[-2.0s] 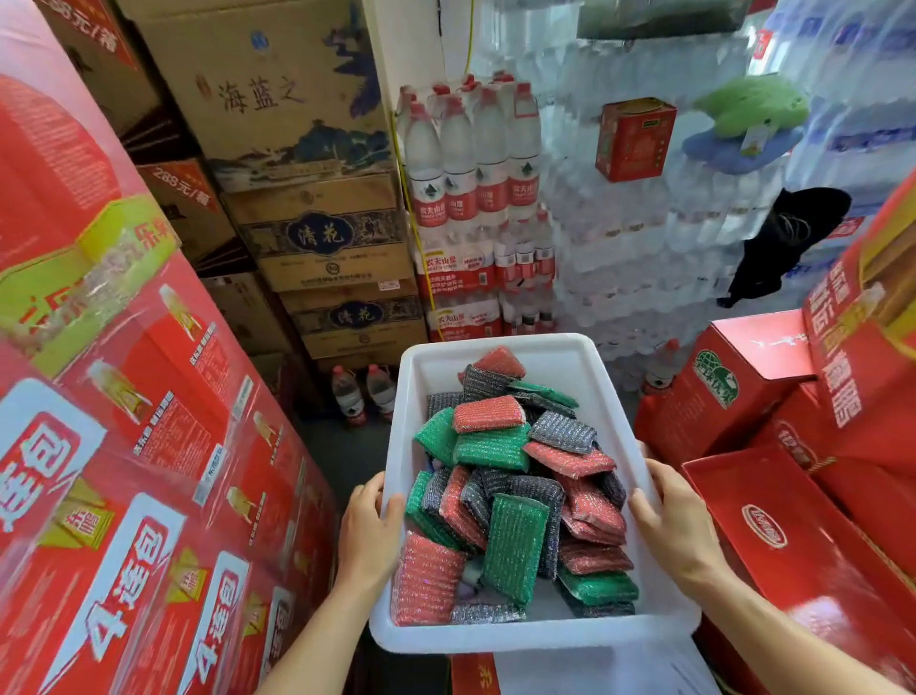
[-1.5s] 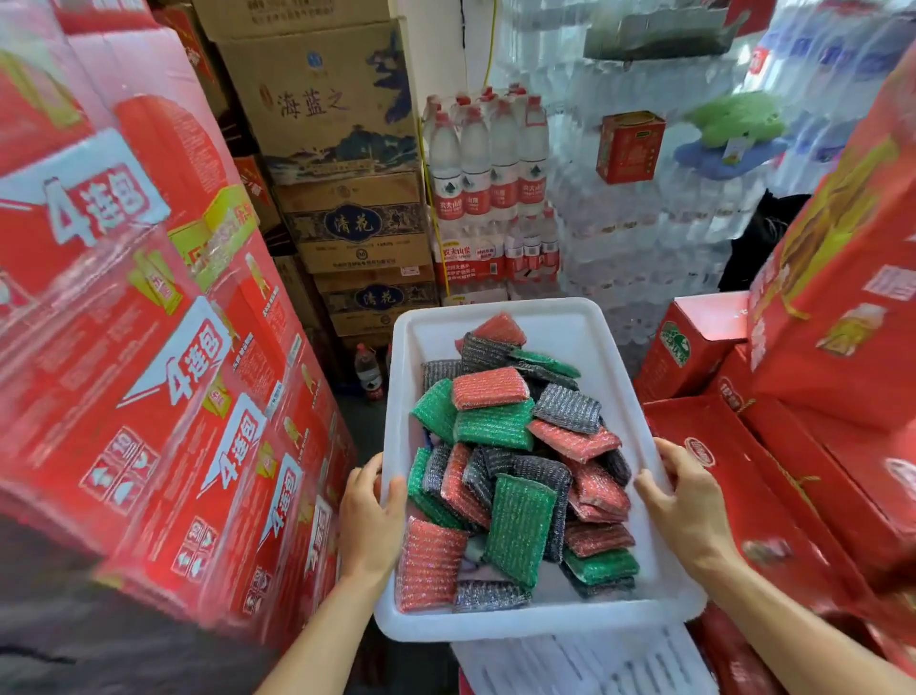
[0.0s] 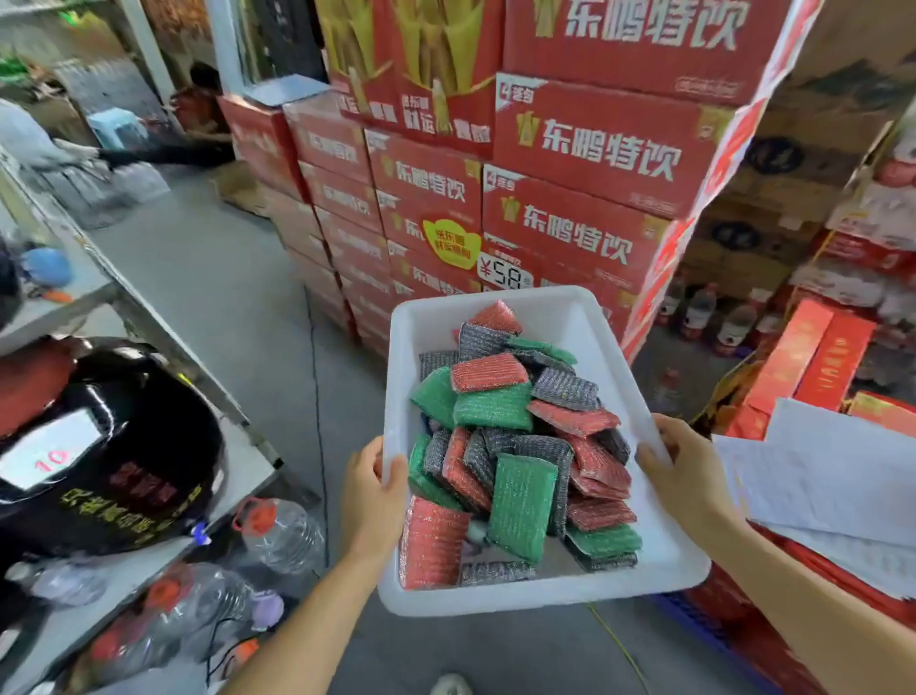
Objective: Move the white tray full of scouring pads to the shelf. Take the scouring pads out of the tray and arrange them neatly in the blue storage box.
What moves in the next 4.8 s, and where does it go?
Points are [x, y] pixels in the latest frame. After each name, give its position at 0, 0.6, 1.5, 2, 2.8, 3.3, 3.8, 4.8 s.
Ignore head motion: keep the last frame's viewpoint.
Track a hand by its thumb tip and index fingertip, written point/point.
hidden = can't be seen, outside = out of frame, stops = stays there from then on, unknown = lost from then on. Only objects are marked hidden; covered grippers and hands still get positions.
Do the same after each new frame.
white plastic tray: [527, 451] [388, 370] [258, 273] [197, 227] [58, 182] outside outside outside
green scouring pad: [522, 506] [522, 506] [522, 506] [522, 506] [522, 506] [522, 506] [522, 506] outside
red scouring pad: [572, 418] [572, 418] [572, 418] [572, 418] [572, 418] [572, 418] [572, 418] outside
left hand: [396, 455]/[398, 438] [237, 359]/[232, 354] [141, 224]/[143, 217] [79, 169]/[76, 172] outside outside outside outside
right hand: [643, 450]/[641, 419] [419, 304]/[416, 289] [253, 182]/[247, 175] [187, 139]/[183, 135] [51, 88]/[48, 86] outside outside outside

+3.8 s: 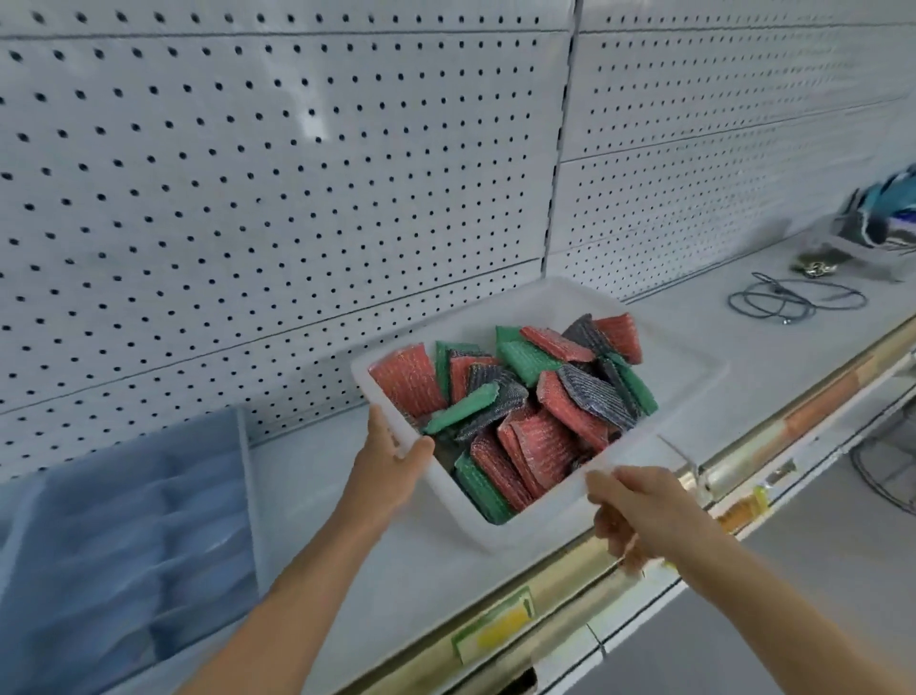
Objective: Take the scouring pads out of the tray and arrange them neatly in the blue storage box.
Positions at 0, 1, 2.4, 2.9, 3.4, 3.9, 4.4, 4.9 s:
green scouring pad: [461, 410] [371, 386] [74, 490] [72, 469] [93, 460] stops
red scouring pad: [571, 408] [494, 359] [83, 471] [83, 484] [87, 491] [86, 480] stops
red scouring pad: [408, 381] [408, 381] [408, 381] [408, 381] [408, 381] [408, 381] [430, 393] [428, 385]
green scouring pad: [527, 360] [527, 360] [527, 360] [527, 360] [527, 360] [527, 360] [522, 356] [517, 337]
left hand: [431, 434]/[379, 400] [356, 415]/[352, 386] [27, 492]/[63, 476] [17, 497]/[58, 470] [50, 489]/[70, 474] [108, 479]/[113, 440] [424, 360]/[435, 326] [410, 363]/[418, 348]
right hand: [586, 479]/[597, 512] [503, 349]/[515, 349] [118, 475]/[116, 464] [144, 465]/[126, 461] [141, 467]/[133, 464] [181, 470]/[180, 441] [504, 363]/[513, 341] [539, 338]/[536, 329]

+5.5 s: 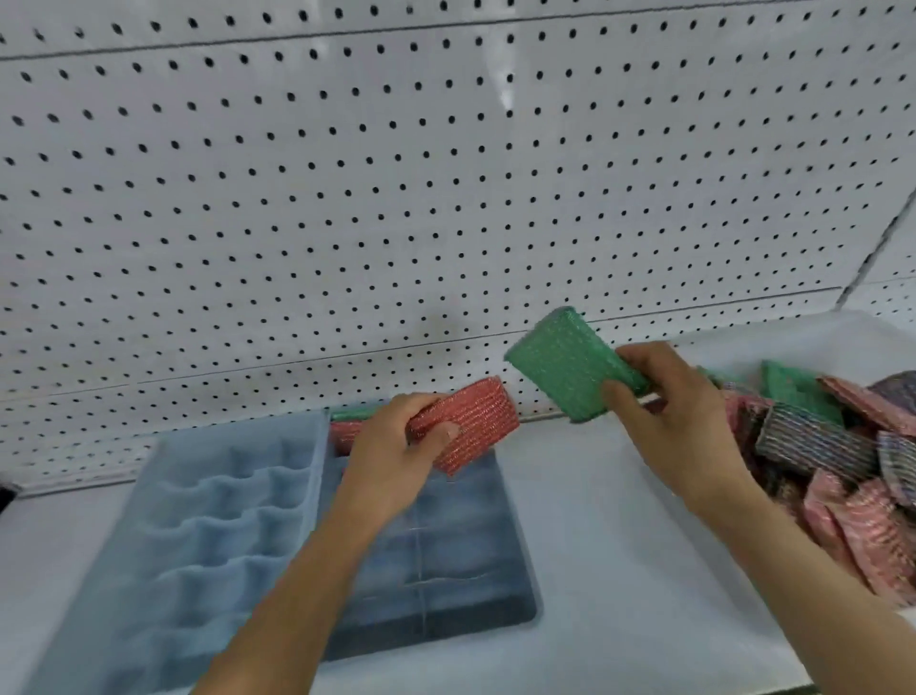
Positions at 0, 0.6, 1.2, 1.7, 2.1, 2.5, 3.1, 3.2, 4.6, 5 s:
red scouring pad: [469, 423] [260, 430] [260, 433] [306, 428] [371, 455] [372, 465] [363, 454] stops
green scouring pad: [572, 364] [357, 427] [359, 444] [360, 443] [369, 435] stops
dark gray scouring pad: hidden hidden hidden hidden hidden hidden [734, 481] [756, 457] [411, 438] [377, 458]
dark gray scouring pad: [816, 441] hidden hidden hidden hidden hidden [790, 439] [793, 442] [499, 424] [459, 432]
left hand: [454, 422]/[451, 403] [227, 436]/[227, 423] [231, 436]/[226, 423] [273, 435]/[277, 410] [346, 446]/[358, 427] [346, 455]/[355, 426] [747, 443]/[747, 411] [769, 421]/[775, 391] [392, 437]/[387, 415] [340, 449]/[357, 421]
right hand: [611, 382]/[611, 362] [398, 432]/[391, 419] [416, 460]/[388, 447] [386, 420]/[375, 409] [392, 455]/[386, 443] [412, 465]/[397, 429] [794, 452]/[780, 426] [818, 447]/[811, 410] [497, 419]/[503, 429] [455, 433]/[453, 431]

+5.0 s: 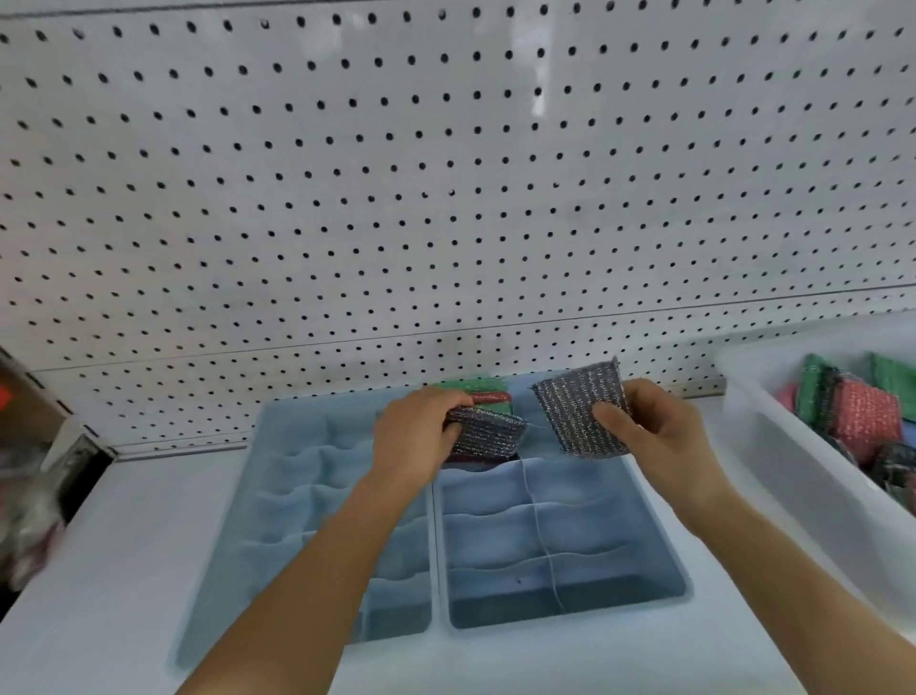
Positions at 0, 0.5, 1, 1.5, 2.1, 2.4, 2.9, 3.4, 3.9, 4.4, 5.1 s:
dark gray scouring pad: [485, 434] [466, 456] [461, 428] [473, 432] stops
dark gray scouring pad: [582, 410] [490, 435] [458, 454] [469, 452] [480, 448] stops
dark gray scouring pad: hidden hidden hidden hidden [830, 401] [830, 401] [846, 395] [864, 388] [600, 388] [370, 415] [395, 445]
red scouring pad: [864, 416] [864, 416] [864, 416] [864, 416] [864, 416] [864, 416] [864, 430] outside [715, 382] [481, 469] [476, 475]
left hand: [458, 422]/[472, 395] [448, 431]/[457, 409] [452, 427]/[455, 419] [456, 440]/[454, 424] [617, 429]/[601, 403] [879, 413]/[871, 395] [853, 363]/[842, 369] [862, 383]/[837, 366] [588, 387]/[574, 333] [355, 414]/[333, 386] [373, 451]/[355, 423]
right hand: [599, 407]/[598, 406] [515, 439]/[508, 421] [504, 479]/[488, 465] [502, 459]/[503, 452] [677, 437]/[662, 399] outside/[912, 412] [864, 432]/[860, 373] outside [750, 390]/[760, 372] [506, 474]/[502, 461] [502, 478]/[500, 463]

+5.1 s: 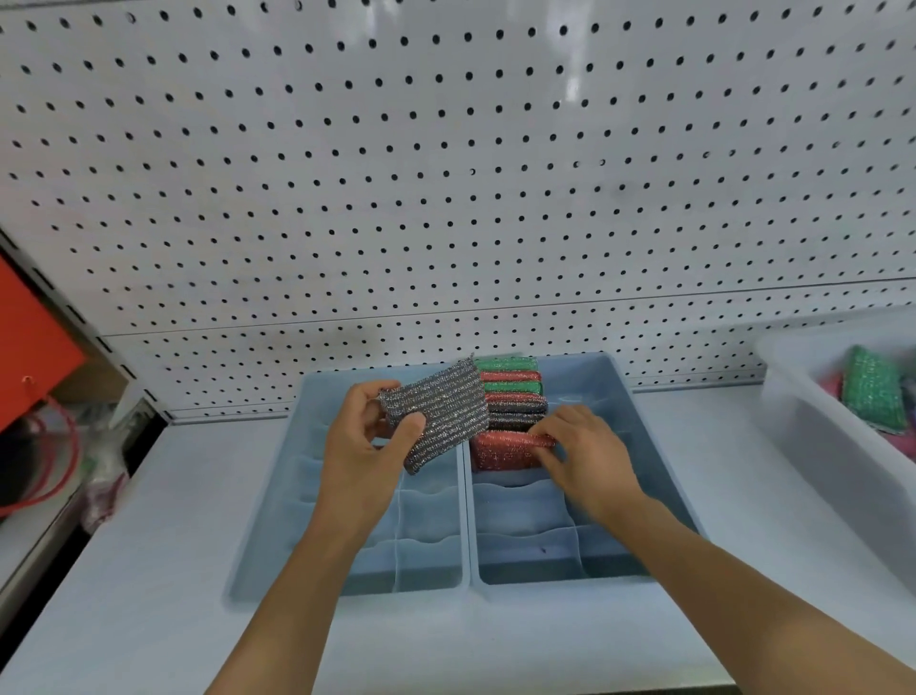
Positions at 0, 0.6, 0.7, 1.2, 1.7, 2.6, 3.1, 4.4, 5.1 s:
dark gray scouring pad: [437, 413] [514, 444] [510, 443] [501, 458] [517, 460] [519, 444] stops
red scouring pad: [510, 450] [522, 430] stops
green scouring pad: [873, 388] [873, 388] [873, 388] [873, 388] [873, 388] [901, 401] outside [536, 462] [542, 467]
red scouring pad: hidden hidden hidden hidden hidden outside outside [648, 409] [626, 431]
left hand: [417, 417]/[401, 389] [480, 438]/[484, 392] [480, 450]/[485, 403] [485, 457]/[493, 413] [491, 433]/[497, 426] outside/[867, 341] outside/[915, 344] [522, 461]/[539, 437] [530, 462]/[538, 409]
right hand: [536, 453]/[534, 439] [550, 452]/[542, 432] [548, 455]/[539, 438] [539, 479]/[529, 452] [564, 446]/[558, 409] outside outside [662, 427]/[661, 404] [634, 443]/[638, 416]

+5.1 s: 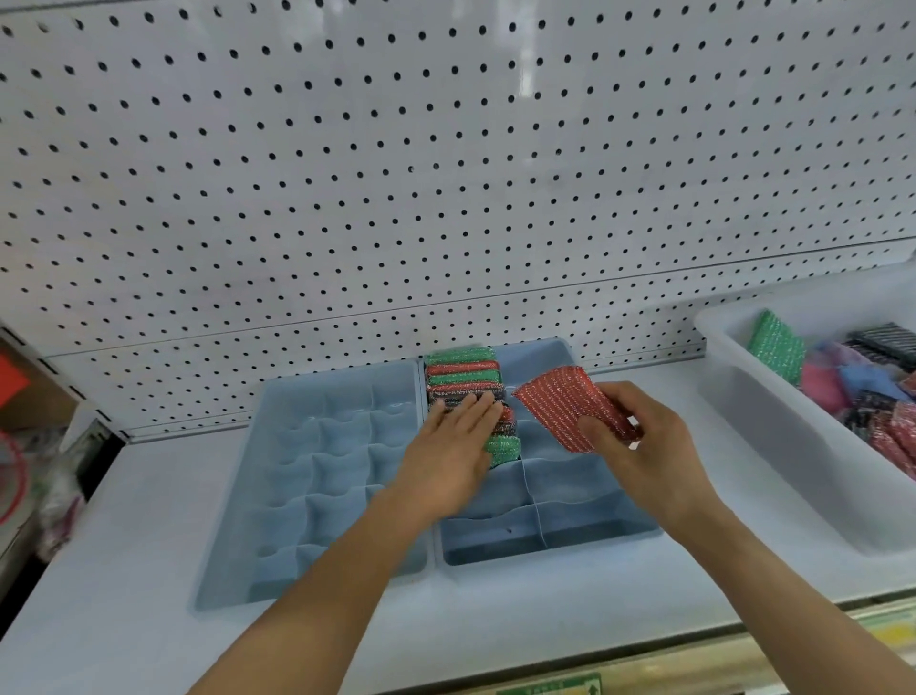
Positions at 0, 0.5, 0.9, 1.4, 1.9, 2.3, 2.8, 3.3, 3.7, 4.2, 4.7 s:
green scouring pad: [502, 450] [476, 445] stops
red scouring pad: [572, 407] [475, 474] [467, 480] [487, 461] stops
green scouring pad: [777, 347] [777, 347] [777, 347] [777, 347] [738, 365] [766, 364] [674, 351] [480, 467] [487, 483] [485, 463] [480, 474]
red scouring pad: outside outside outside outside outside outside [862, 365] [628, 431] [609, 485] [487, 489] [481, 502]
left hand: [491, 446]/[496, 395] [449, 437]/[461, 419] [444, 433]/[462, 420] [601, 411]/[600, 375] [816, 346]/[774, 312] [818, 346]/[803, 318] [708, 344]/[712, 320] [473, 462]/[490, 429] [470, 484]/[485, 449] [450, 475]/[466, 452] [468, 499]/[464, 486]
right hand: [580, 418]/[582, 392] [482, 480]/[482, 457] [486, 499]/[485, 471] [662, 420]/[656, 397] outside outside [889, 331]/[892, 316] [638, 411]/[636, 391] [609, 482]/[620, 482] [506, 496]/[506, 482] [501, 520]/[503, 499]

